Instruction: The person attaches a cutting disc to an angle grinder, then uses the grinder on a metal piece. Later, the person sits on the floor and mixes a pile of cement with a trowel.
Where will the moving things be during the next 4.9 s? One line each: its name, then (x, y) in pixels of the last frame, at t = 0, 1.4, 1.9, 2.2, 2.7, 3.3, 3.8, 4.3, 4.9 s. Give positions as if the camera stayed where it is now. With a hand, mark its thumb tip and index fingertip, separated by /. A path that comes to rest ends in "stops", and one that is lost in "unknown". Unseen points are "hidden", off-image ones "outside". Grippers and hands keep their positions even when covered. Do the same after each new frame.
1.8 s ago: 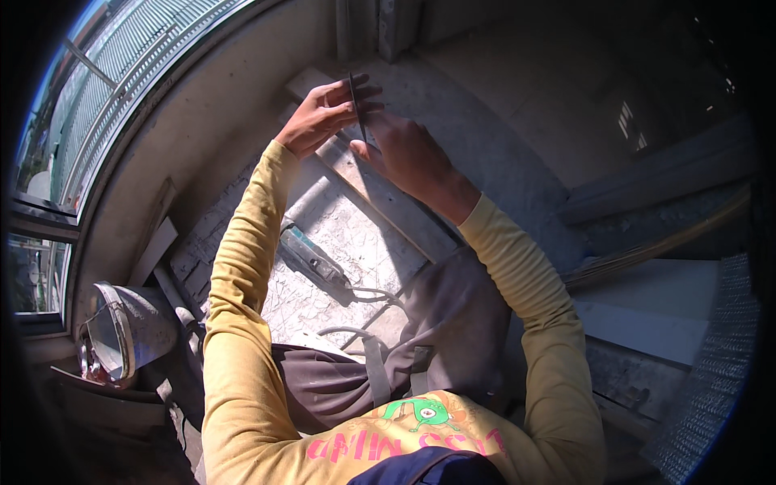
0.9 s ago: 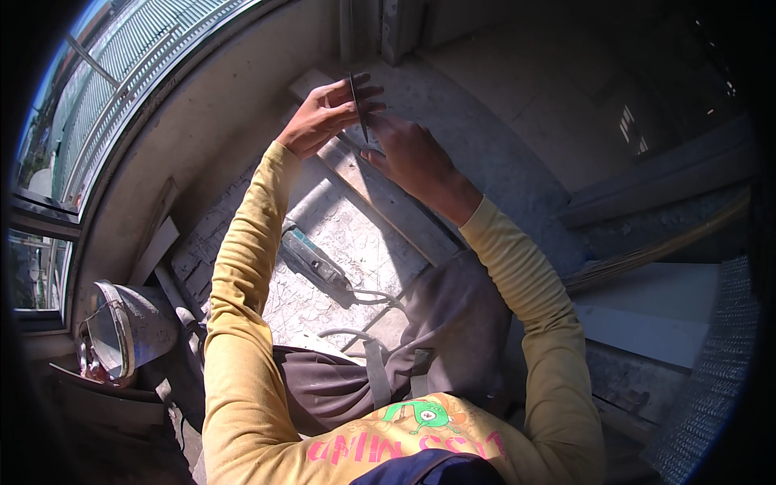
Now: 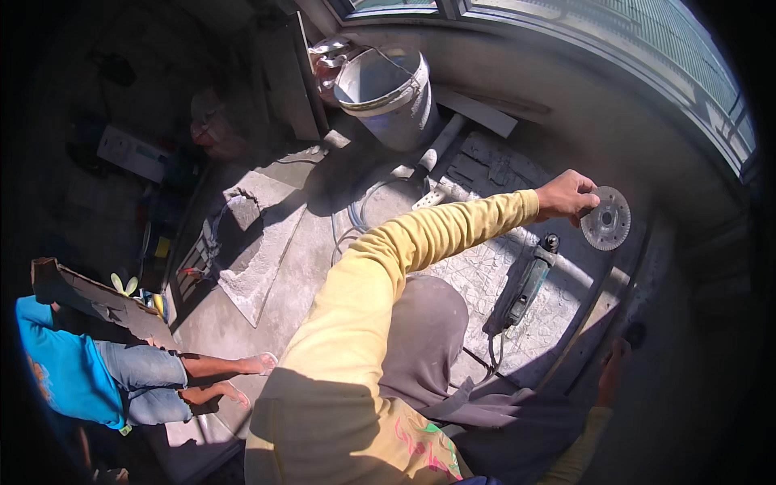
silver cutting disc: (605, 218) (549, 245) stops
small metal lock nut: hidden hidden hidden hidden (570, 269) (553, 245) stops
left hand: (598, 200)/(601, 203) (535, 242)/(534, 246) (538, 244)/(537, 247) (538, 244)/(534, 250) (538, 245)/(531, 246) (519, 273)/(518, 263) (529, 285)/(518, 273) (533, 284)/(516, 274) (534, 282)/(521, 268)
right hand: (618, 340)/(615, 340) (569, 270)/(564, 275) (560, 255)/(563, 258) (560, 255)/(563, 259) (560, 258)/(564, 264) (558, 247)/(559, 238) (552, 251)/(552, 236) (549, 254)/(554, 238) (560, 248)/(562, 236)

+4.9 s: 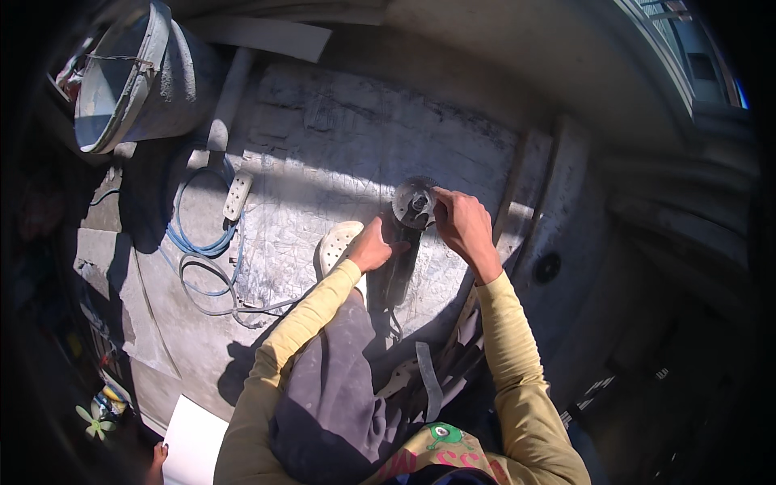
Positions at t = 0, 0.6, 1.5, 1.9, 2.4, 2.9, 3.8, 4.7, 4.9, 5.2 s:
right hand: (433, 209)/(434, 188) (422, 214)/(425, 195) (431, 208)/(432, 181) (528, 258)/(539, 260) (426, 219)/(425, 195) (419, 217)/(426, 196) (435, 218)/(432, 201) (438, 217)/(432, 198) (428, 215)/(425, 196) (422, 214)/(430, 204)

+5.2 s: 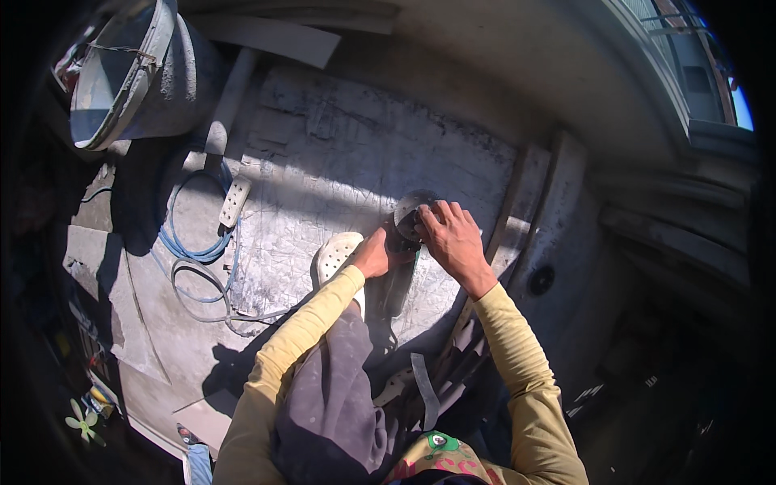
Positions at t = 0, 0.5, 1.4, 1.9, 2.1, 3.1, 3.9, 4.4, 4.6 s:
silver cutting disc: (413, 213) (414, 213) (418, 216) (437, 220) (432, 221) (407, 232) (414, 243) (387, 251) (390, 253)
teal angle grinder: (401, 267) (399, 264) (401, 254) (410, 257) (400, 248) (387, 272) (384, 288) (380, 296) (381, 299)
small metal lock nut: (417, 216) (418, 216) (420, 216) (440, 221) (435, 221) hidden hidden hidden hidden
left hand: (413, 254)/(400, 230) (410, 253)/(402, 232) (412, 252)/(391, 225) (427, 253)/(410, 212) (421, 253)/(399, 212) (406, 260)/(391, 218) (393, 273)/(382, 232) (389, 277)/(371, 236) (391, 279)/(374, 238)
right hand: (422, 227)/(431, 217) (422, 227)/(424, 210) (387, 266)/(425, 242) (393, 275)/(416, 247) (422, 268)/(456, 226) (394, 238)/(410, 207) (387, 267)/(394, 222) (385, 263)/(384, 233) (387, 265)/(388, 235)

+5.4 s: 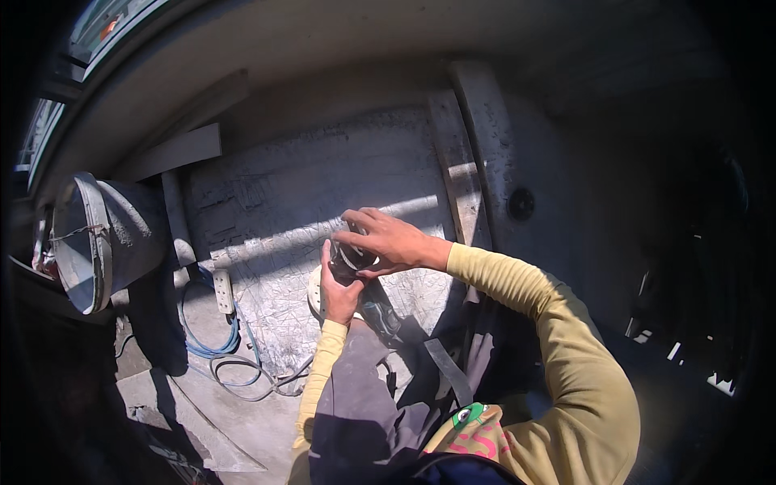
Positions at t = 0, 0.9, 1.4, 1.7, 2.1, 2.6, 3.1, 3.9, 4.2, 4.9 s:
silver cutting disc: (358, 246) (352, 218) (352, 217) (352, 217) (351, 217) (366, 160) stops
teal angle grinder: (370, 297) (352, 256) (352, 257) (352, 257) (352, 257) (381, 202) (391, 209) stops
small metal lock nut: hidden (355, 217) (355, 216) (355, 216) (354, 216) (366, 159) stops
grey power cord with plug: (244, 376) (244, 376) (244, 376) (244, 376) (244, 376) (244, 376) (244, 376) (244, 376) (275, 384) (221, 359)
left hand: (366, 276)/(330, 239) (365, 253)/(321, 227) (365, 253)/(322, 227) (364, 253)/(321, 226) (364, 253)/(321, 227) (366, 262)/(318, 239) (349, 263)/(321, 242) (301, 343)/(292, 341) (280, 382)/(276, 383) (225, 341)/(216, 334)
right hand: (362, 273)/(336, 231) (359, 297)/(363, 248) (358, 297)/(363, 247) (358, 297)/(363, 246) (358, 297)/(363, 246) (381, 225)/(399, 192) (423, 226)/(435, 202) (524, 189)/(520, 181) (529, 183)/(530, 177) (530, 181)/(540, 169)

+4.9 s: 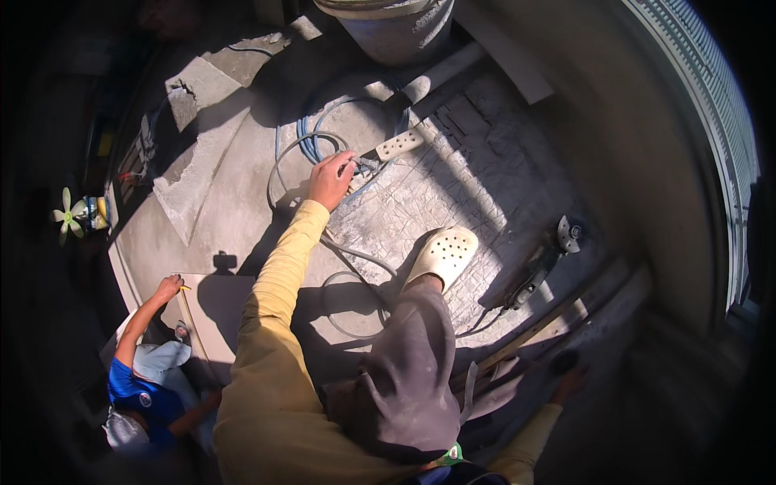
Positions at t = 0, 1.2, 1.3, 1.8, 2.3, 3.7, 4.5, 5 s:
silver cutting disc: (570, 234) (570, 234) (570, 234) (570, 234) (570, 234) (572, 235) (563, 202) (550, 196)
teal angle grinder: (540, 272) (540, 272) (540, 272) (540, 272) (540, 272) (540, 262) (524, 241) (517, 235)
grey power cord with plug: (343, 170) (387, 144) (392, 144) (396, 145) (390, 143) (380, 156) stops
left hand: (351, 164)/(351, 151) (383, 142)/(379, 137) (385, 143)/(382, 138) (392, 144)/(386, 144) (397, 140)/(394, 139) (434, 160)/(428, 136) (537, 246)/(535, 239) (529, 239)/(528, 238)
right hand: (576, 362)/(587, 365) (571, 370)/(576, 374) (571, 371)/(576, 375) (572, 368)/(578, 373) (565, 320)/(579, 318) (517, 273)/(538, 273) (493, 280)/(528, 269) (489, 279)/(531, 264)

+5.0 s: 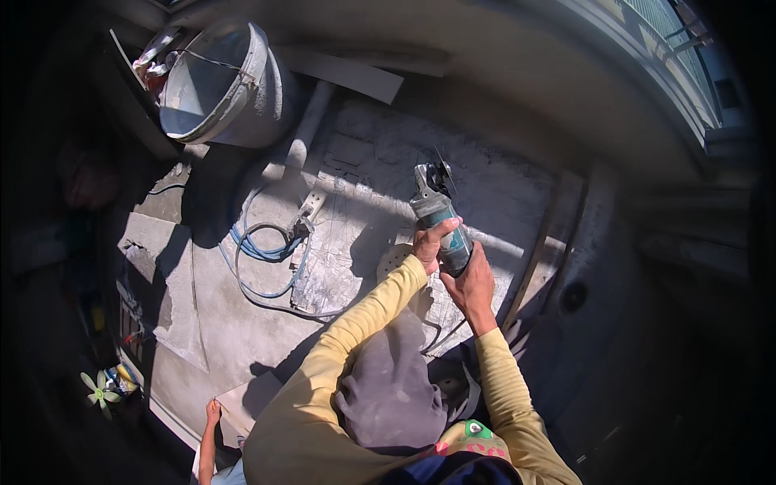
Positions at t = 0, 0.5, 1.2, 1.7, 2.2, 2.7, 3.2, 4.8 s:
silver cutting disc: (446, 175) (450, 183) (447, 180) (448, 179) (447, 180) (445, 180) (445, 179) (491, 183)
teal angle grinder: (441, 224) (439, 228) (436, 226) (436, 227) (435, 226) (435, 225) (435, 226) (483, 224)
left hand: (454, 222)/(457, 218) (451, 228)/(454, 228) (446, 226)/(449, 227) (446, 225)/(449, 227) (445, 225)/(449, 226) (444, 224)/(449, 226) (444, 225)/(449, 227) (429, 274)/(427, 259)
right hand: (444, 274)/(474, 239) (437, 279)/(465, 247) (433, 276)/(461, 248) (432, 275)/(461, 248) (432, 274)/(460, 250) (432, 276)/(456, 262) (431, 277)/(456, 261) (464, 253)/(490, 245)

